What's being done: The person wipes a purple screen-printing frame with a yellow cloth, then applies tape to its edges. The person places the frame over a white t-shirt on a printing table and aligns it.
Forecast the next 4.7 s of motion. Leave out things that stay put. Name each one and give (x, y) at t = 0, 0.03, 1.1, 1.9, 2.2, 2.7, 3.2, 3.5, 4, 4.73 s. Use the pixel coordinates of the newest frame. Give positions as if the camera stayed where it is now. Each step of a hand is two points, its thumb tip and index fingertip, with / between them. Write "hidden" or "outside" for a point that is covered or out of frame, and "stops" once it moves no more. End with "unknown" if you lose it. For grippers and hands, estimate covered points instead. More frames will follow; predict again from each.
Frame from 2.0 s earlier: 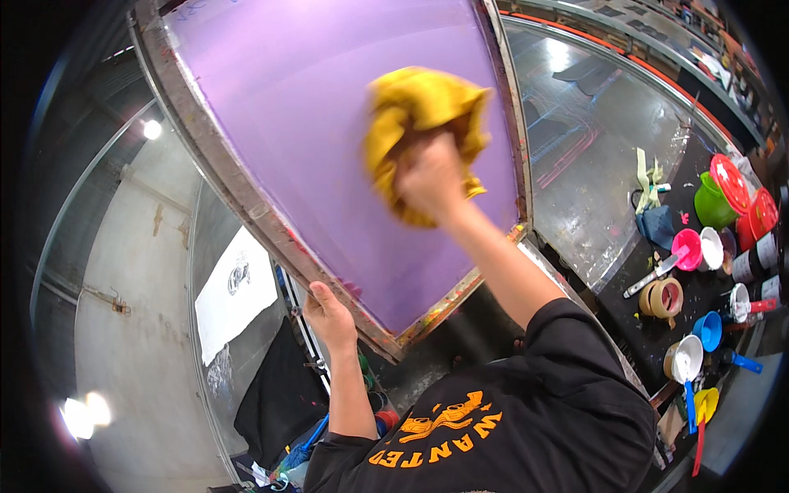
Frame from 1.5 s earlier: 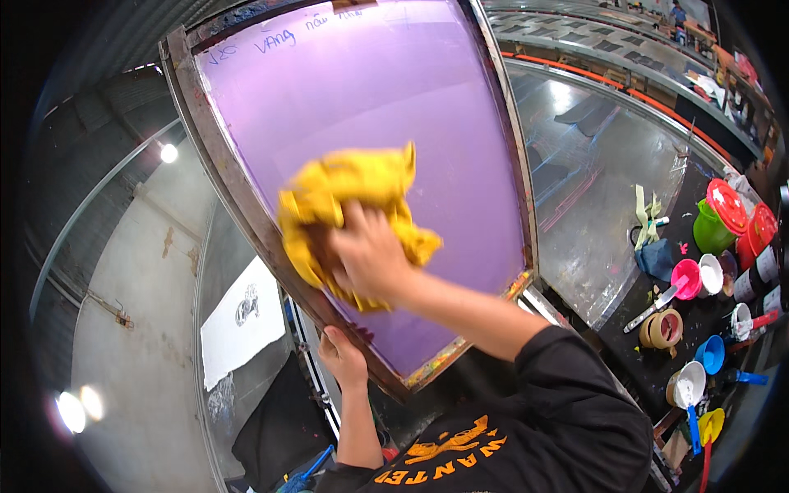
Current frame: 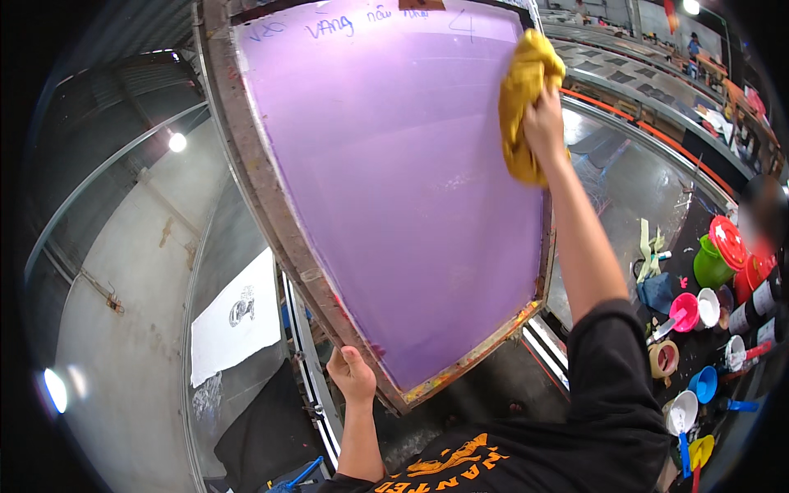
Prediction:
purple screen-printing frame: (397, 185) (394, 186) (283, 210) (406, 231) (413, 226) (443, 226) (375, 221) (378, 237) (309, 239) (263, 243)
yellow cloth: (528, 108) (525, 129) (450, 315) (463, 188) (388, 284) (313, 265) (385, 213) (500, 300) (543, 298) (251, 174)
left hand: (344, 348)/(356, 357) (343, 348)/(354, 361) (227, 375)/(233, 342) (271, 323)/(305, 319) (308, 319)/(327, 318) (343, 297)/(358, 304) (304, 307)/(316, 313) (287, 317)/(297, 326) (262, 351)/(280, 329) (282, 385)/(308, 379)
right hand: (526, 104)/(529, 84) (524, 130)/(530, 109) (458, 324)/(460, 307) (404, 289)/(401, 264) (380, 297)/(370, 275) (398, 259)/(392, 234) (401, 294)/(394, 271) (514, 277)/(518, 254) (536, 286)/(546, 264) (275, 110)/(287, 92)

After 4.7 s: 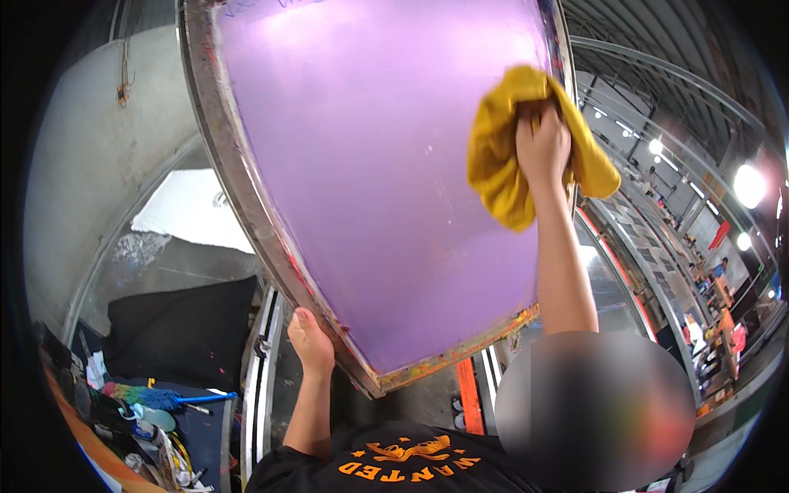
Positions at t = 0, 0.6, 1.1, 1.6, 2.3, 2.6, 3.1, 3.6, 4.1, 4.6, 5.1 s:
purple screen-printing frame: (388, 173) (428, 175) (476, 155) (610, 216) (699, 247) (707, 249) (644, 217) (540, 194) (452, 199) (392, 189) (386, 178)
yellow cloth: (528, 145) (414, 357) (556, 416) (546, 421) stops
left hand: (296, 309)/(317, 318) (303, 300)/(312, 311) (312, 237)/(306, 264) (422, 181)/(412, 210) (527, 137)/(518, 168) (535, 138)/(535, 171) (466, 148)/(485, 169) (483, 160)/(477, 149) (443, 223)/(429, 202) (288, 231)/(292, 198) (215, 237)/(241, 205)
right hand: (522, 108)/(533, 105) (409, 359)/(406, 342) (564, 397)/(581, 393) (620, 381)/(604, 363) (651, 432)/(645, 413) (648, 442)/(644, 422) (636, 417)/(630, 405) (525, 367)/(538, 348) (376, 343)/(415, 309) (437, 263)/(468, 229) (429, 227)/(466, 191)

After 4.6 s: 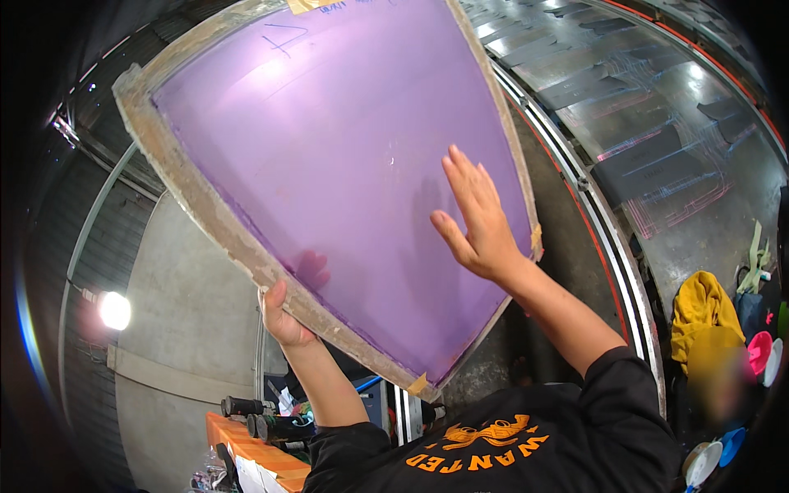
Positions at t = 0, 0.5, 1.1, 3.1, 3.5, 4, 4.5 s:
purple screen-printing frame: (357, 173) (371, 152) (428, 177) (414, 96) (448, 117) (334, 218) (327, 311)
left hand: (275, 282)/(284, 246) (262, 299)/(274, 263) (269, 247)/(293, 226) (320, 59)/(307, 60) (476, 204)/(498, 187) (322, 283)/(334, 276) (325, 383)/(345, 383)
right hand: (435, 217)/(447, 160) (378, 202)/(389, 138) (568, 249)/(585, 238) unknown

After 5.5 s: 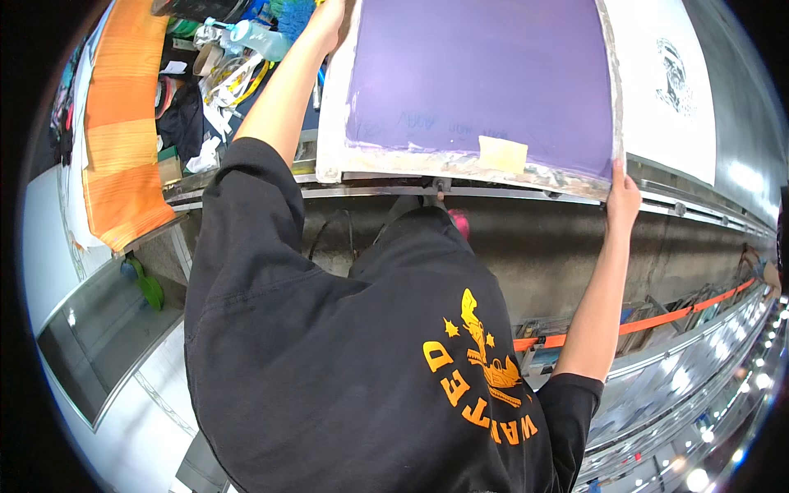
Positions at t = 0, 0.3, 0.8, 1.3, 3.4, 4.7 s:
purple screen-printing frame: (481, 62) (500, 70) (487, 441) stops
roll of clear packing tape: hidden hidden (323, 422) (323, 422) (463, 379) (460, 377)
metal ink spatula: hidden hidden hidden (343, 438) (333, 410) (323, 428)
left hand: outside (364, 18)/(350, 29) (580, 44)/(577, 38) (532, 322)/(540, 315) (482, 383)/(473, 375) (479, 379)/(473, 369)
right hand: (619, 163)/(613, 177) (605, 188)/(613, 188) (502, 337)/(506, 334) (368, 418)/(366, 419) (337, 384)/(327, 381) (296, 420)/(300, 416)

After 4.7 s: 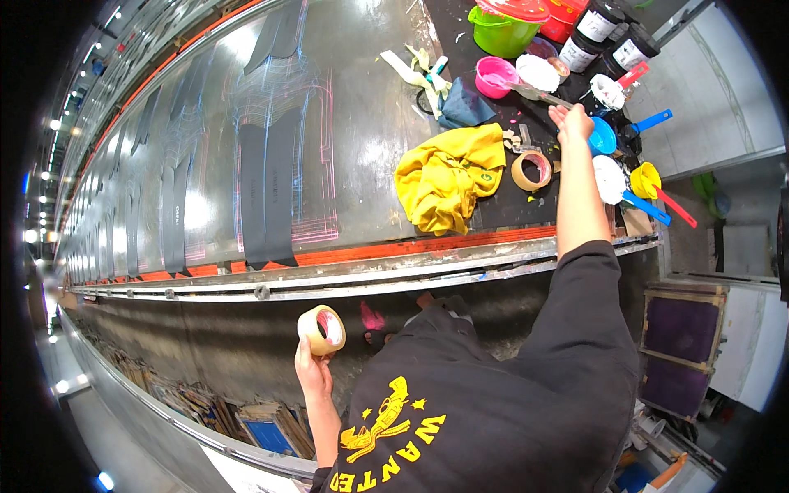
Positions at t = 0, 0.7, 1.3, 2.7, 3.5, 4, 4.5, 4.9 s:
roll of clear packing tape: (322, 330) (328, 323) (328, 338) (370, 306) (371, 323) (359, 342) (360, 348) (347, 349)
metal ink spatula: (530, 92) (532, 89) (524, 61) (492, 94) (492, 94) (492, 94) (492, 94) hidden
left hand: (300, 338)/(312, 328) (307, 331)/(318, 322) (308, 346)/(318, 338) (313, 360)/(326, 339) (320, 357)/(320, 347) (319, 362)/(322, 356) (319, 368)/(323, 364) (311, 396)/(310, 396)
right hand: (576, 103)/(567, 106) (576, 94)/(568, 101) (572, 51)/(575, 53) (343, 339)/(313, 306) (345, 370)/(325, 339) (342, 374)/(319, 357) (342, 380)/(318, 364) (331, 398)/(303, 380)

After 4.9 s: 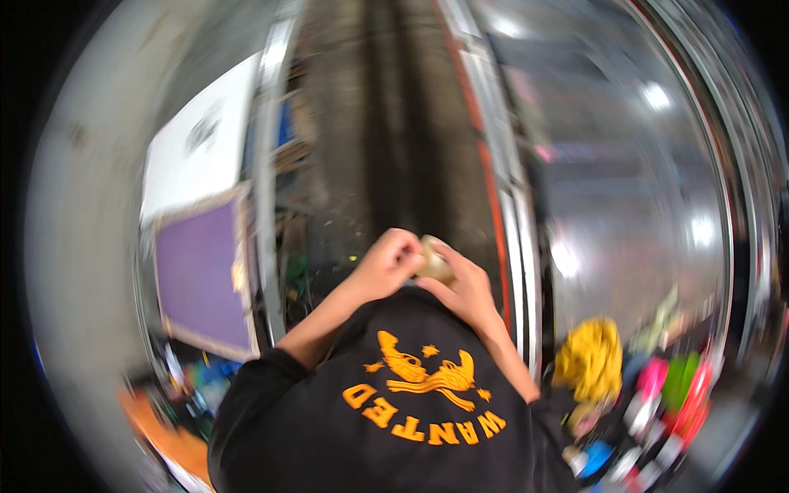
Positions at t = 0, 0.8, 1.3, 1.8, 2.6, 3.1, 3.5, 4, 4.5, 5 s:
roll of clear packing tape: (433, 260) (259, 215) (221, 204) (203, 221) (145, 203) (191, 153) (446, 217) (545, 393) (588, 414) hidden
left hand: (420, 255)/(417, 252) (232, 239)/(235, 241) (215, 289)/(220, 291) (202, 313)/(208, 315) (183, 402)/(180, 401) (136, 402)/(132, 398) (126, 169)/(123, 163) (332, 17)/(345, 9) (314, 31)/(330, 27) (131, 230)/(132, 224)
right hand: (422, 283)/(438, 245) (259, 225)/(257, 205) (214, 210)/(218, 209) (201, 240)/(204, 223) (157, 218)/(150, 220) (179, 256)/(152, 257) (426, 289)/(428, 239) (543, 395)/(564, 394) (601, 410)/(611, 417) (339, 242)/(334, 180)

